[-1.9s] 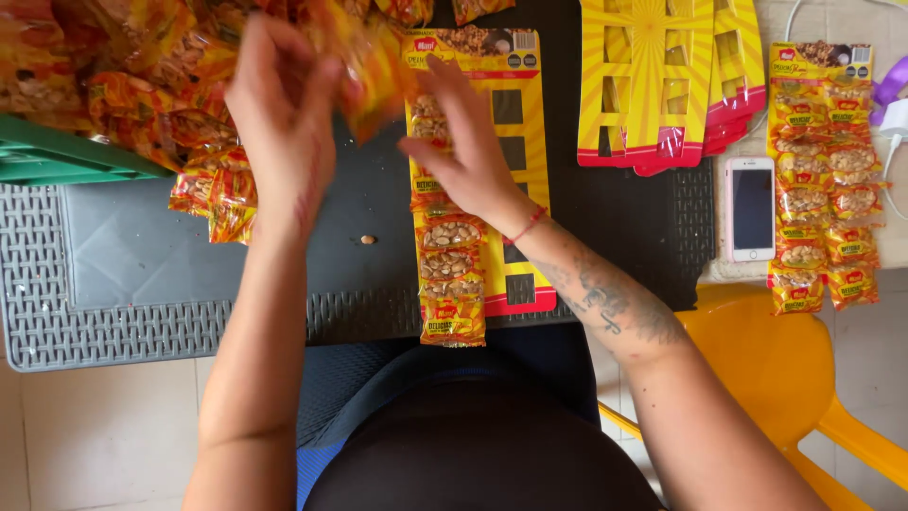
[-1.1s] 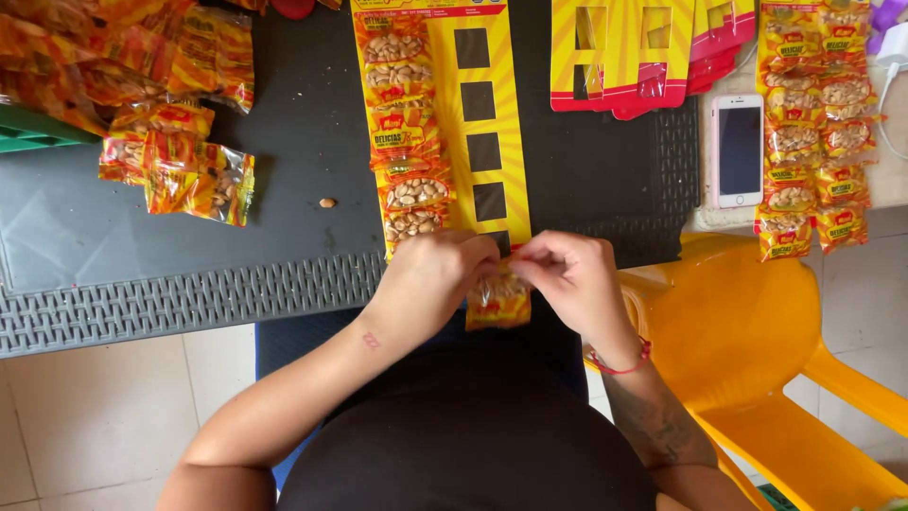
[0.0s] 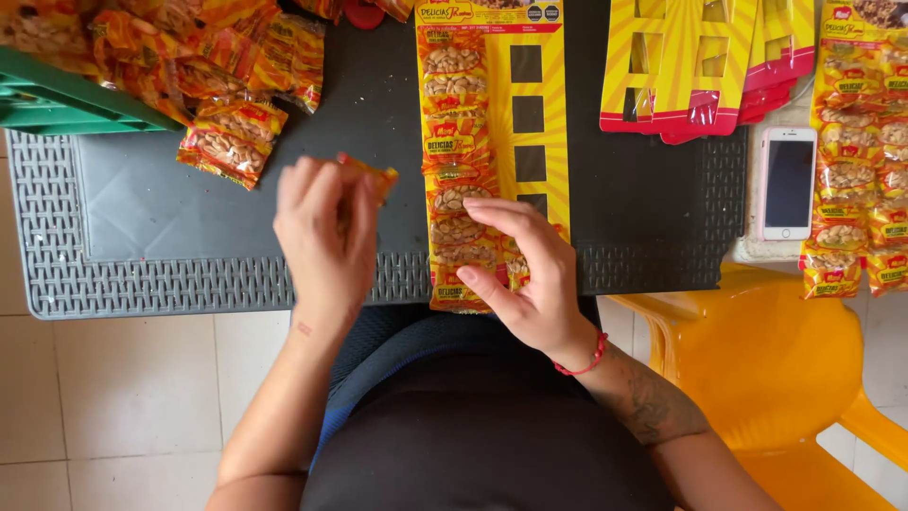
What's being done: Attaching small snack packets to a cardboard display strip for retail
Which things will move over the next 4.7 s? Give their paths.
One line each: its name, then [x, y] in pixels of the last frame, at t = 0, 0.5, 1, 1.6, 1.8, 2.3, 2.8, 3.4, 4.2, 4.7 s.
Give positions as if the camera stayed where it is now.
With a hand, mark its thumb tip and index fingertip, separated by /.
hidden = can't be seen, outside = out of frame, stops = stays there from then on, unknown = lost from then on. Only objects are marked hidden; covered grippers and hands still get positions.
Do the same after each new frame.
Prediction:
orange peanut packet with silver edge: [357, 187] [266, 162] stops
orange peanut packet: [288, 60] [297, 34] [519, 189] [537, 243] [534, 234] [539, 221] [536, 236] stops
orange peanut packet: hidden hidden [317, 59] [317, 59] [317, 59] [317, 59] [381, 66] [564, 186] [527, 167] [528, 166]
left hand: [367, 167]/[361, 194] [291, 53]/[313, 19] [482, 180]/[492, 203] [543, 239]/[530, 238] [525, 206]/[518, 205] [498, 169]/[495, 159] [403, 81]/[373, 46] [436, 202]/[432, 187] outside [495, 194]/[469, 158]
right hand: [467, 263]/[475, 216] [514, 246]/[518, 236] [539, 198]/[529, 203] [549, 238]/[552, 220] [556, 207]/[554, 201] [524, 216]/[522, 211] [519, 220]/[523, 192] [574, 151]/[586, 141] [523, 170]/[528, 161] [529, 126]/[525, 122]

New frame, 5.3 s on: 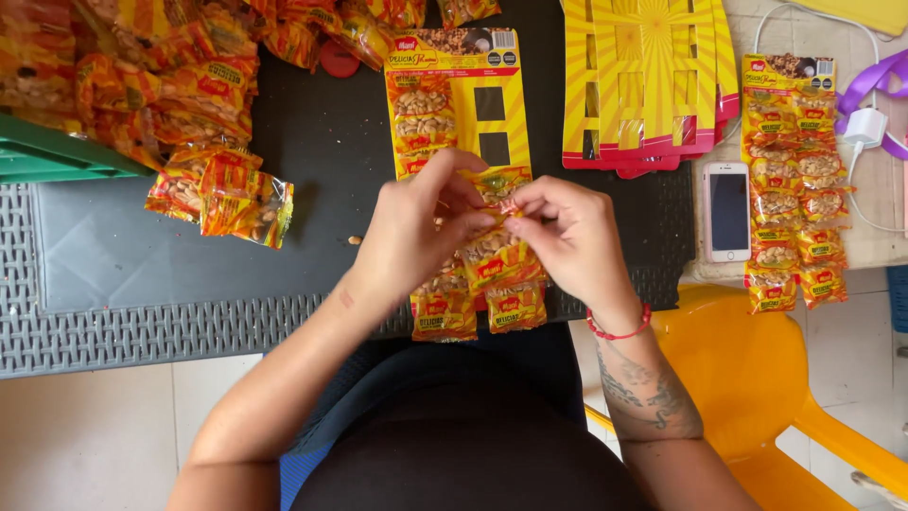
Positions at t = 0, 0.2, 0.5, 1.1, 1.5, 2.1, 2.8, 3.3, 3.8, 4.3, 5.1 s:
yellow display card with peanut packets: [463, 165] [463, 165] [463, 165] [463, 165] [463, 165] [463, 165] [466, 170] [613, 153] [881, 206] [813, 180] [813, 180]
yellow display card with cutouts: hidden hidden hidden hidden hidden hidden hidden hidden [647, 55] [654, 29] [662, 8]
orange peanut packet: [515, 307] [515, 307] [515, 307] [515, 307] [515, 307] [515, 307] [519, 307] [591, 315] [899, 306] [874, 300] [836, 291]
orange peanut packet: [514, 264] [514, 264] [514, 264] [514, 264] [514, 264] [514, 264] [516, 267] [610, 282] outside [888, 264] [849, 255]
orange peanut packet: [502, 187] [502, 187] [502, 187] [502, 187] [502, 187] [502, 187] [513, 216] [653, 226] outside [901, 224] [848, 213]
orange peanut packet: [497, 248] [504, 214] [498, 154] hidden hidden [496, 164] [496, 167] [664, 165] outside [902, 178] [846, 174]
orange peanut packet: hidden hidden hidden [466, 80] [501, 172] [493, 110] [485, 107] [676, 113] outside [842, 129] [842, 129]
left hand: [495, 222]/[483, 174] [489, 183]/[510, 140] [462, 121]/[498, 87] [471, 108]/[481, 91] [499, 207]/[473, 180] [441, 170]/[426, 156] [422, 152]/[370, 95] [577, 196]/[568, 193] [880, 184]/[864, 148] [615, 135]/[613, 36] [593, 116]/[599, 68]
right hand: [507, 222]/[504, 204] [520, 180]/[512, 178] [522, 121]/[518, 125] [512, 97]/[493, 69] [504, 137]/[542, 109] [497, 70]/[492, 45] [476, 93]/[475, 67] [616, 329]/[643, 228] outside [844, 155]/[890, 135] [603, 136]/[643, 88]

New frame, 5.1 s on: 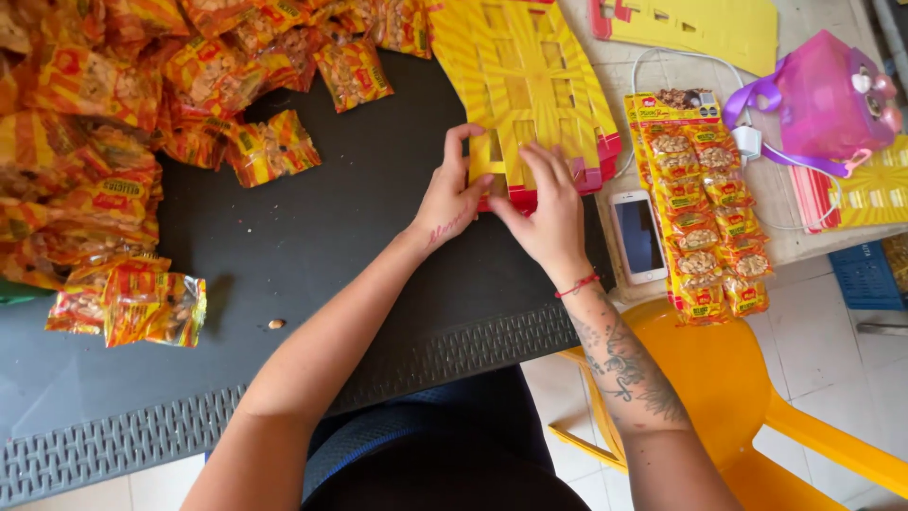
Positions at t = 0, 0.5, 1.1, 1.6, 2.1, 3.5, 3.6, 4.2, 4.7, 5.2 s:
yellow display card with cutouts: [519, 82] [707, 62] [369, 322] [397, 228] [387, 233] stops
orange peanut packet: [353, 72] [353, 72] [356, 61] [271, 108] [382, 335] [361, 361] [356, 372] stops
orange peanut packet: hidden hidden hidden hidden [243, 171] [287, 185] [322, 233] [359, 302] [367, 343] [355, 311]
left hand: [486, 177]/[479, 137] [478, 171]/[480, 137] [342, 76]/[353, 58] [234, 123]/[252, 107] [363, 321]/[359, 299] [280, 187]/[273, 172] [314, 232]/[305, 220] [317, 297]/[327, 301] [344, 317]/[322, 281] [267, 255]/[254, 210]
right hand: [492, 196]/[517, 151] [788, 152]/[780, 140] [406, 485]/[423, 474] [332, 388]/[357, 349] [381, 357]/[388, 325] [358, 376]/[357, 343] [368, 343]/[383, 285] [402, 311]/[407, 297] [394, 312]/[396, 300] [344, 328]/[341, 310]

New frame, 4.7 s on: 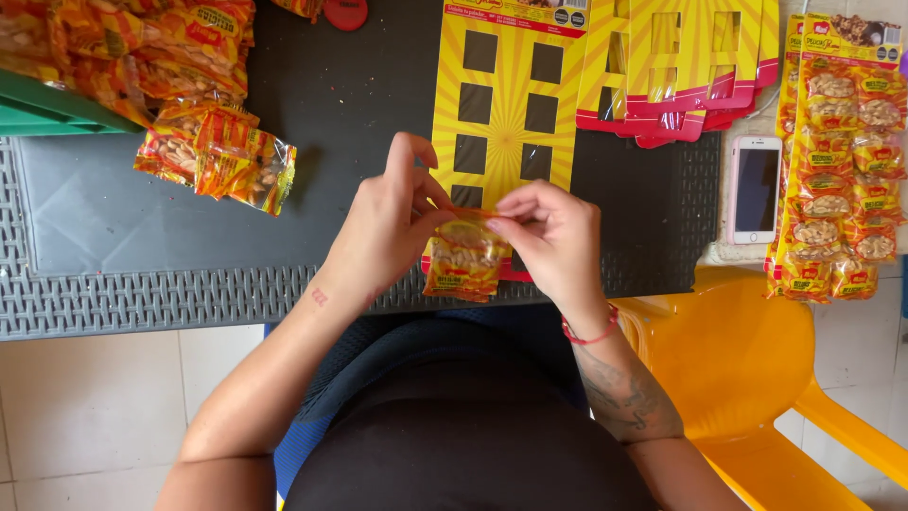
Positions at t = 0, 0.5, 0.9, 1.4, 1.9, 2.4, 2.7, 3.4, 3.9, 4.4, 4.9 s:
orange peanut packet: [467, 244] [457, 207] [461, 221] stops
orange peanut packet: hidden hidden [204, 21] [497, 183] [464, 168] [463, 152] [462, 157] [461, 169] stops
orange peanut packet: hidden hidden hidden [311, 60] [311, 60] [313, 56] [431, 124] [486, 118] [455, 114] [461, 110] [468, 106]
orange peanut packet: hidden hidden hidden hidden hidden hidden hidden [324, 11] [339, 37] [411, 88] [460, 123]
left hand: [443, 213]/[433, 166] [366, 128]/[367, 69] [208, 41]/[223, 10] [470, 192]/[447, 161] [448, 126]/[453, 131] [300, 80]/[302, 48] [425, 129]/[416, 124] [349, 96]/[327, 23] [346, 45]/[330, 23] [401, 99]/[417, 128] [426, 108]/[443, 102]
right hand: [493, 219]/[499, 205] [441, 225]/[441, 204] [466, 205]/[476, 175] [492, 189]/[514, 171] [497, 143]/[495, 142] [455, 164]/[458, 137] [444, 167]/[458, 117] [500, 81]/[523, 52] [427, 121]/[424, 74] [457, 120]/[461, 110] [482, 138]/[521, 109]

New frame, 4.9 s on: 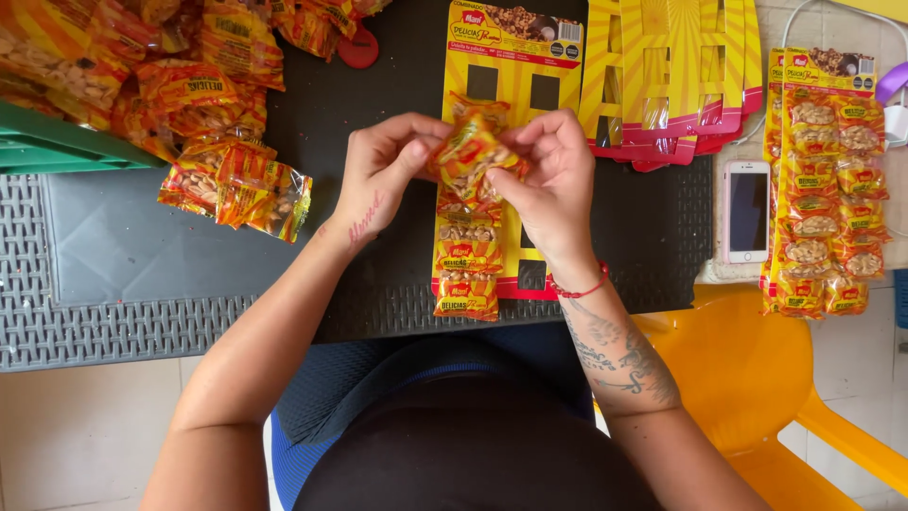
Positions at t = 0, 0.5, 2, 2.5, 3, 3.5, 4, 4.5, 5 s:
orange peanut packet: [475, 159] [552, 127] [442, 85] stops
orange peanut packet: hidden hidden [503, 228] [532, 321] [533, 295] [507, 292] [508, 296] stops
orange peanut packet: hidden hidden hidden hidden hidden hidden [526, 279] [515, 240] [520, 238]
left hand: [440, 141]/[454, 135] [445, 139]/[445, 149] [482, 208]/[474, 215] [547, 309]/[551, 278] [520, 216]/[551, 203] [381, 13]/[361, 15] [547, 257]/[535, 211] [486, 199]/[491, 175] [367, 36]/outside
right hand: [490, 168]/[527, 141] [571, 93]/[573, 88] [528, 240]/[541, 243] [548, 300]/[554, 292] [535, 278]/[545, 262] [480, 312]/[481, 279] [525, 262]/[523, 249] [531, 208]/[547, 193] [487, 260]/[495, 214]

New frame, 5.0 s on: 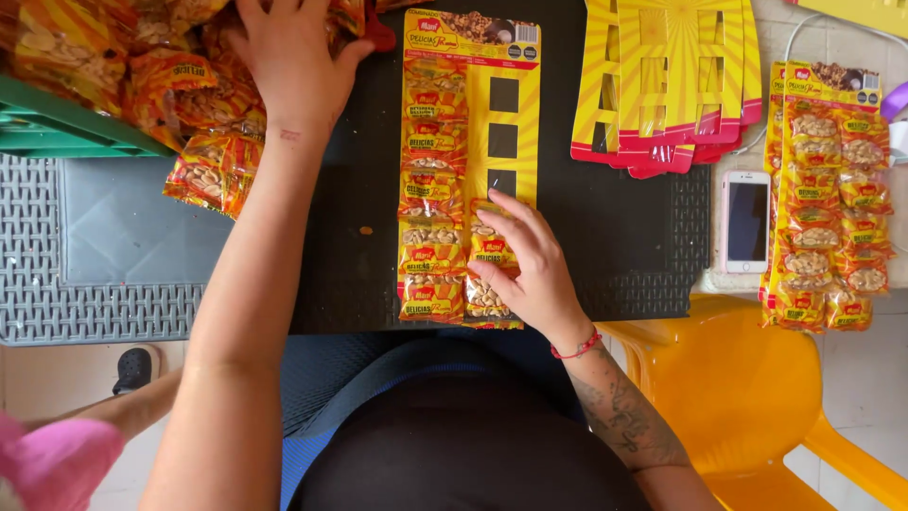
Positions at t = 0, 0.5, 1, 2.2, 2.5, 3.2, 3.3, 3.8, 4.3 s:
orange peanut packet: hidden [446, 42] [518, 201] [491, 251] [497, 196] [488, 193] [488, 193] [488, 193] hidden
orange peanut packet: hidden hidden [312, 34] [312, 34] [312, 34] [381, 108] [451, 165] [732, 203] [502, 191]
left hand: [363, 43]/outside [416, 74]/[414, 77] [485, 201]/[470, 221] [485, 220]/[492, 210] [466, 151]/[481, 143] [346, 87]/[350, 83] [424, 142]/[423, 133] [451, 212]/[457, 220] [410, 219]/[416, 219]
right hand: [469, 260]/[478, 214] [530, 220]/[530, 184] [550, 192]/[535, 167] [513, 234]/[515, 224] [518, 181]/[526, 174] [467, 209]/[470, 177] [455, 202]/[453, 178] [701, 174]/[677, 168] [498, 153]/[495, 159]

